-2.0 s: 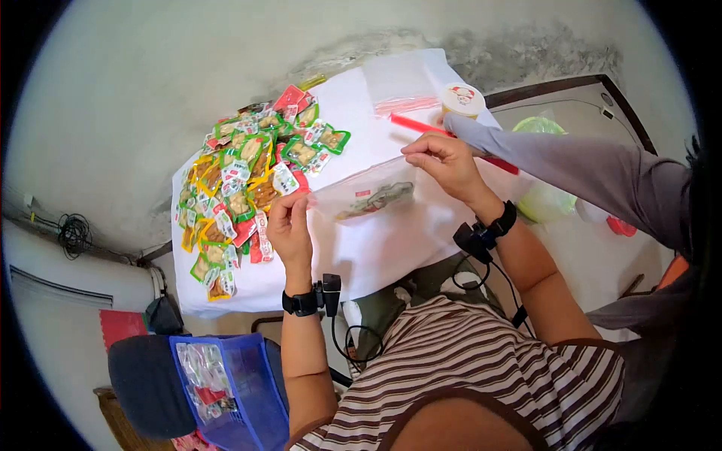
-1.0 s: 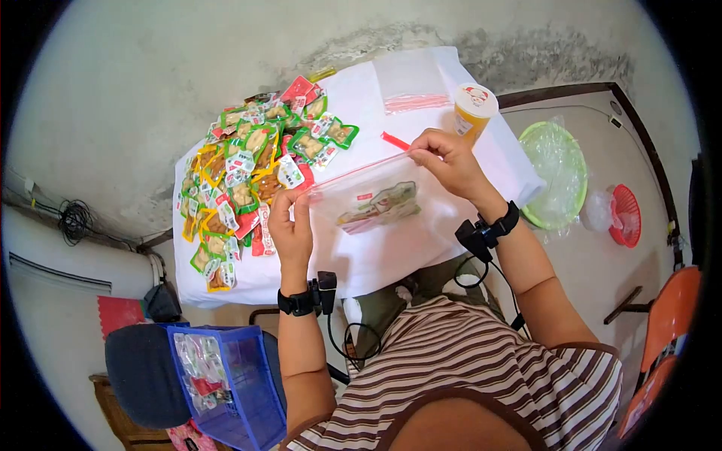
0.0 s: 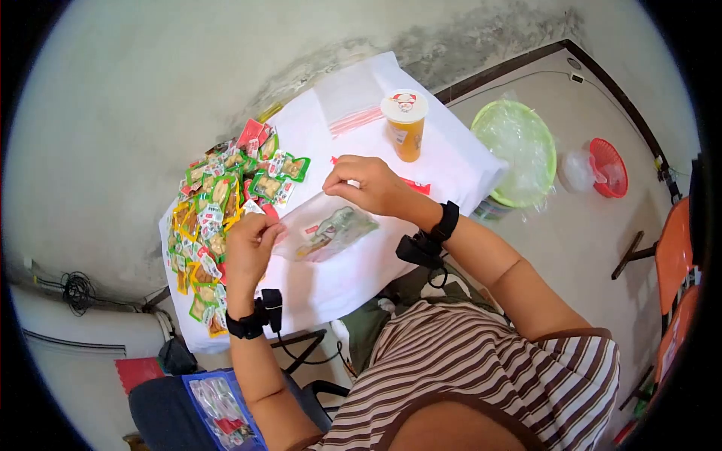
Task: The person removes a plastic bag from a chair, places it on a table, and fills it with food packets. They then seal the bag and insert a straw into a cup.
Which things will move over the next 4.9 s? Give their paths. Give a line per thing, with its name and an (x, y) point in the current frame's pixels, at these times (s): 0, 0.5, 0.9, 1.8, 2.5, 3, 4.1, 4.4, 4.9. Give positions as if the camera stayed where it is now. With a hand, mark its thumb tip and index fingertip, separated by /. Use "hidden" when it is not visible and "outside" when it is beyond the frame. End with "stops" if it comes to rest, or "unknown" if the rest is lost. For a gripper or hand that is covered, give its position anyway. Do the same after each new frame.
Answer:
clear zip bag of snack packets: (331, 229) (310, 220) (344, 253) (310, 256) (221, 439) (240, 425) hidden hidden hidden
red drinking straw: (411, 184) (411, 184) (411, 184) (411, 184) (411, 184) (411, 184) (355, 175) (325, 220) (328, 237)
left hand: (279, 224)/(274, 224) (261, 248)/(259, 245) (325, 281)/(324, 279) (319, 270)/(315, 256) (216, 448)/(216, 450) (235, 431)/(237, 432) (192, 330)/(194, 321) (293, 205)/(298, 196) (289, 202)/(309, 205)
right hand: (332, 188)/(333, 185) (341, 185)/(342, 182) (384, 236)/(385, 240) (355, 209)/(353, 205) (289, 298)/(292, 300) (297, 303)/(300, 304) (391, 181)/(392, 173) (370, 222)/(370, 215) (369, 253)/(370, 253)

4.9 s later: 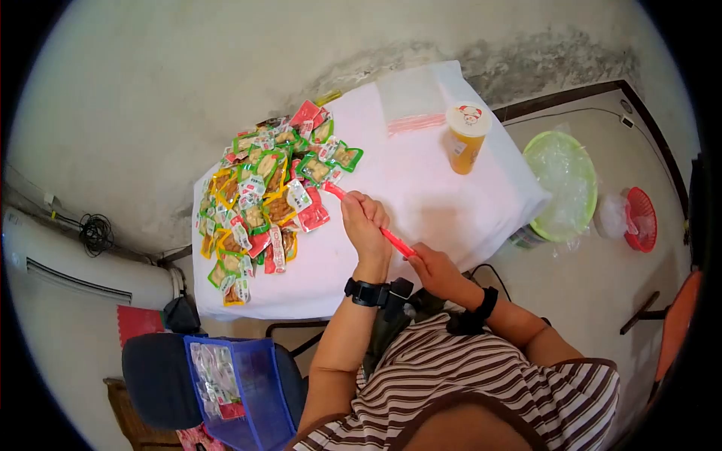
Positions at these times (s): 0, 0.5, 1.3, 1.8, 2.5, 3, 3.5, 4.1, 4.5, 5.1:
red drinking straw: (386, 233) (354, 221) (389, 222) (368, 294) (325, 333) (390, 241) (380, 236) (390, 234) (396, 230) (387, 232)
left hand: (344, 190)/(363, 196) (274, 211)/(281, 201) (381, 223)/(386, 217) (454, 385)/(456, 388) (429, 398)/(439, 390) (368, 228)/(385, 215) (332, 213)/(344, 208) (346, 214)/(357, 214) (354, 219)/(359, 216) (346, 222)/(350, 223)
right hand: (410, 256)/(410, 256) (422, 221)/(420, 225) (409, 208)/(408, 205) (508, 443)/(512, 422) (489, 350)/(476, 353) (409, 263)/(397, 252) (415, 253)/(409, 242) (420, 247)/(415, 237) (426, 237)/(423, 225) (419, 246)/(412, 239)

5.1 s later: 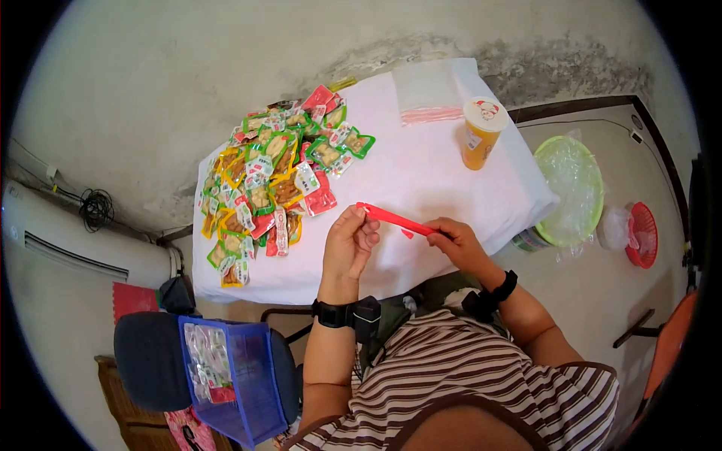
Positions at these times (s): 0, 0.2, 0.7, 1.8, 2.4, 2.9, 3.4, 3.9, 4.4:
red drinking straw: (397, 220) (400, 226) (402, 228) (392, 196) (421, 198) (513, 199) (572, 37) (493, 69) (494, 65)
red straw wrapper: hidden hidden hidden (410, 236) (436, 238) (446, 271) (408, 196) stops
left hand: (357, 205)/(361, 207) (361, 214)/(364, 212) (363, 217)/(364, 212) (405, 237)/(407, 232) (420, 228)/(418, 212) (442, 238)/(442, 227) (494, 152)/(453, 108) (498, 143)/(463, 106) (496, 141)/(465, 107)
right hand: (429, 236)/(422, 229) (432, 234)/(424, 228) (440, 232)/(430, 231) (414, 226)/(410, 209) (448, 218)/(441, 199) (523, 196)/(524, 190) (555, 36)/(546, 42) (485, 83)/(485, 82) (486, 39)/(481, 23)

